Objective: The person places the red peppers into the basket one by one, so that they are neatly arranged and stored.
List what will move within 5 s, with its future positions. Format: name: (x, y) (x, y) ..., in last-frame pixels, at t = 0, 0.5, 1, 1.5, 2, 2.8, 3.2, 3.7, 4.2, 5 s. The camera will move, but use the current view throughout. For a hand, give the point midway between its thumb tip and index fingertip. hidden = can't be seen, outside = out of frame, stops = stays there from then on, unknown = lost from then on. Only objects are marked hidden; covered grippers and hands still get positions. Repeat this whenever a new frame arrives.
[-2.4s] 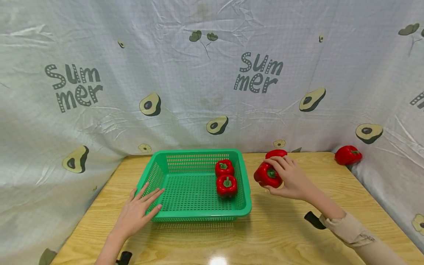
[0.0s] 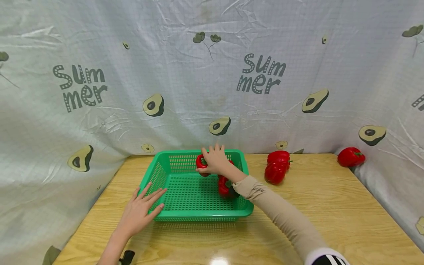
red bell pepper: (205, 164) (206, 169) (206, 173) stops
right hand: (197, 161) (195, 165) (197, 174) (199, 172) (198, 170) (210, 166) (226, 168) (253, 162) (297, 158) (344, 159)

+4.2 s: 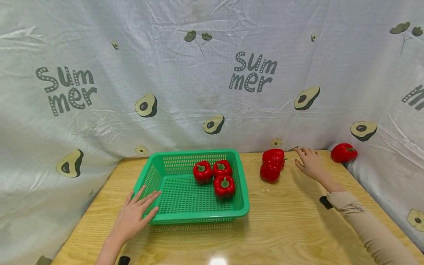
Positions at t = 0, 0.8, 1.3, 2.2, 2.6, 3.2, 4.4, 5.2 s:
red bell pepper: (344, 153) (344, 153) (343, 153) (345, 158) (344, 158) (339, 161) (326, 166) (303, 166)
right hand: (291, 155) (337, 155) (339, 155) (342, 160) (338, 160) (333, 162) (318, 167) (297, 165)

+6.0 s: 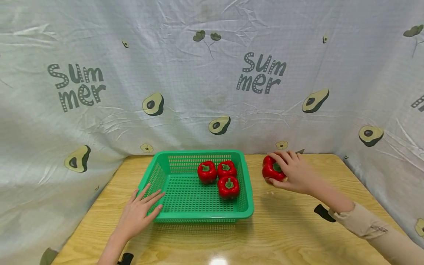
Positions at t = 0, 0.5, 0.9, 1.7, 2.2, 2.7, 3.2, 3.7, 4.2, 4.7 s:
red bell pepper: (274, 169) (239, 166) (217, 171) (204, 183) (206, 185) stops
right hand: (265, 167) (230, 167) (207, 170) (194, 184) (196, 185) (197, 190) (199, 188) (205, 186) (223, 184) (244, 175)

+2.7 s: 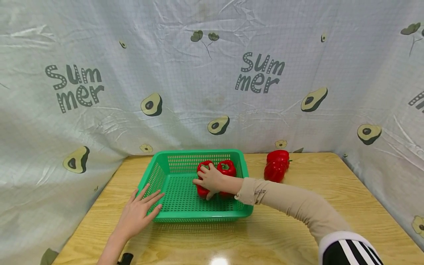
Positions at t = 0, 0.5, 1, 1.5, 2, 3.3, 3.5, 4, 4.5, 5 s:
right hand: (197, 190) (199, 188) (204, 186) (222, 184) (243, 174) (281, 155) (280, 153) (278, 153) (279, 155) (282, 154)

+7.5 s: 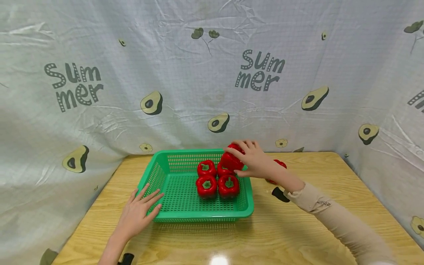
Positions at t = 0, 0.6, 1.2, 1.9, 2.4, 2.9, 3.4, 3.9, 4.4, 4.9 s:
red bell pepper: (233, 158) (204, 158) (192, 160) (187, 161) (186, 165) (187, 168) stops
right hand: (226, 160) (198, 160) (184, 163) (179, 163) (178, 167) (179, 170) (180, 169) (183, 165) (192, 168) (207, 176)

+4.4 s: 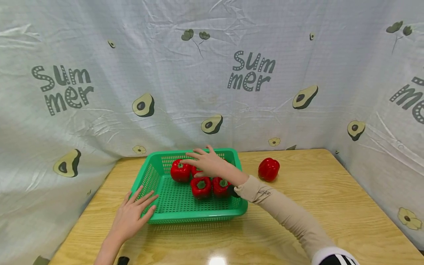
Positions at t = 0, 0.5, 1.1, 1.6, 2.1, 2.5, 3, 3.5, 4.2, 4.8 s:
left hand: (155, 201) (155, 202) (155, 200) (147, 203) stops
right hand: (185, 170) (200, 177) (228, 183) (251, 178) (263, 173) (264, 169) (262, 169) (262, 170) (265, 171) (257, 167)

